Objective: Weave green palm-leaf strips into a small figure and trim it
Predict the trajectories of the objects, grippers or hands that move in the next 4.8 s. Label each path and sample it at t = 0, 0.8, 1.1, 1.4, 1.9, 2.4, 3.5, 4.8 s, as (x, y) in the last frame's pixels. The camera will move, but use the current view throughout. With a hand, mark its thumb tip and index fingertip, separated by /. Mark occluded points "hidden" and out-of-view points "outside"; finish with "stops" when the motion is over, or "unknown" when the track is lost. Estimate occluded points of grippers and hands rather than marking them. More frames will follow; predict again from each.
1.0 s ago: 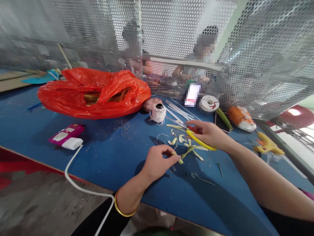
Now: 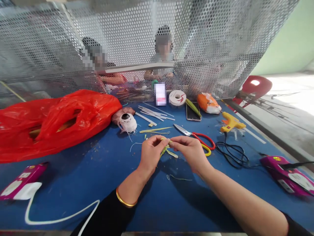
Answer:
woven green palm-leaf figure: (167, 150) (167, 150) (167, 150) (167, 150) (166, 150) (169, 139) (175, 145) (176, 147)
short folded palm-leaf piece: (168, 140) (171, 145) (176, 138) (176, 139) (170, 146) (176, 138) hidden hidden
left hand: (170, 140)/(168, 142) (171, 142)/(171, 146) (161, 136)/(164, 137) (140, 138)/(141, 129) (144, 137)/(148, 123) (163, 139)/(162, 139) (178, 147)/(175, 142) (178, 147)/(177, 145)
right hand: (167, 142)/(168, 142) (170, 146)/(173, 148) (177, 138)/(180, 141) (178, 139)/(179, 141) (173, 146)/(175, 149) (181, 139)/(181, 141) (175, 140)/(177, 144) (176, 147)/(178, 146)

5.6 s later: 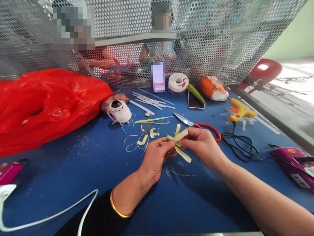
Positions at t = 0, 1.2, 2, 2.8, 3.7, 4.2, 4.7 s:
woven green palm-leaf figure: (175, 142) (178, 146) (174, 144) (179, 140) (184, 127) (180, 99) hidden
left hand: (179, 140)/(177, 141) (182, 144)/(174, 140) (180, 143)/(169, 140) (180, 144)/(173, 136) (160, 125)/(166, 133) (169, 132)/(169, 136) (173, 140)/(174, 142)
right hand: (178, 142)/(179, 142) (173, 138)/(179, 142) (174, 142)/(174, 141) (177, 137)/(179, 143) (185, 119)/(188, 124) (199, 75)/(185, 92) unknown

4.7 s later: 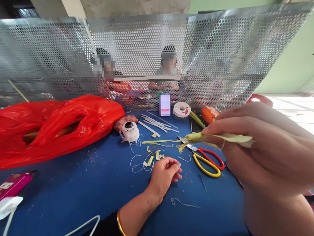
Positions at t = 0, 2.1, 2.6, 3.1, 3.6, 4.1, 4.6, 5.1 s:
woven green palm-leaf figure: hidden hidden (172, 138) (171, 138) (172, 138) (175, 138) (168, 147) (179, 163)
left hand: (179, 163)/(180, 165) (167, 161)/(157, 135) (169, 164)/(159, 136) (170, 164)/(158, 135) (169, 162)/(156, 136) (160, 151)/(157, 138) (169, 150)/(171, 149) (182, 157)/(181, 164)

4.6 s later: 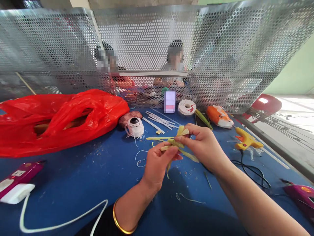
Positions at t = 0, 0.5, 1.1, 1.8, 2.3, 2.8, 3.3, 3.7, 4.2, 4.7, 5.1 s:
scissors with red and yellow handles: (195, 141) (195, 141) (195, 141) (195, 141) (195, 141) (201, 150) (202, 139) (185, 152) (180, 156) stops
woven green palm-leaf figure: (176, 143) (186, 159) (182, 156) (178, 154) (173, 152) (164, 145) (164, 145) (160, 142) stops
left hand: (177, 145)/(178, 145) (188, 154)/(187, 160) (187, 154)/(184, 158) (182, 152)/(179, 155) (176, 147)/(175, 150) (165, 141)/(164, 142) (163, 140)/(163, 140) (157, 138)/(158, 138) (157, 140)/(158, 139) (160, 141)/(160, 139) (160, 141)/(160, 139)
right hand: (176, 136)/(183, 143) (184, 153)/(189, 158) (183, 155)/(184, 155) (180, 156)/(184, 155) (185, 148)/(185, 152) (213, 157)/(203, 147) (197, 146)/(193, 134) (179, 158)/(179, 145) (176, 163)/(175, 149) stops

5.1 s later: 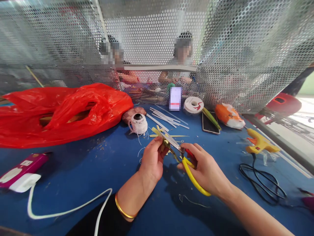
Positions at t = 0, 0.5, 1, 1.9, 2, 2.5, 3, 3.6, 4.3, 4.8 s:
scissors with red and yellow handles: (184, 156) (185, 156) (184, 157) (184, 157) (184, 157) (193, 152) (192, 169) (197, 166) stops
woven green palm-leaf figure: (164, 142) (165, 142) (165, 142) (165, 141) (165, 141) (169, 144) (182, 155) (185, 156) (189, 155) (186, 153)
left hand: (164, 139)/(164, 136) (164, 138)/(164, 136) (165, 140)/(163, 137) (161, 137)/(163, 135) (161, 136)/(163, 135) (170, 138)/(169, 140) (186, 150)/(185, 153) (190, 154)/(189, 157) (195, 155)/(192, 156) (188, 151)/(188, 153)
right hand: (178, 163)/(179, 149) (179, 163)/(180, 150) (179, 162)/(178, 150) (179, 162)/(178, 151) (179, 161)/(178, 151) (192, 155)/(191, 147) (192, 164)/(190, 159) (189, 155)/(184, 154) (190, 149)/(192, 154) (191, 152)/(189, 140)

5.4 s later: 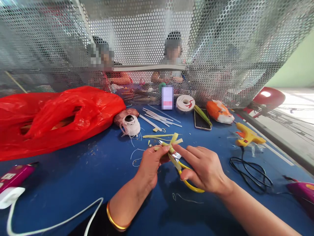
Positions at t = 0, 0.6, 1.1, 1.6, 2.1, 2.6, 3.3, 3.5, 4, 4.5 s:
scissors with red and yellow handles: (181, 164) (181, 164) (182, 163) (184, 156) (196, 143) (195, 153) (198, 154) (198, 154) (191, 154) (186, 160)
right hand: (178, 175)/(172, 147) (185, 168)/(179, 156) (190, 170)/(184, 158) (195, 160)/(185, 147) (193, 152)/(188, 137) (191, 164)/(184, 146) (194, 167)/(184, 147) (194, 167)/(185, 148) (193, 157)/(184, 148) (193, 161)/(182, 150)

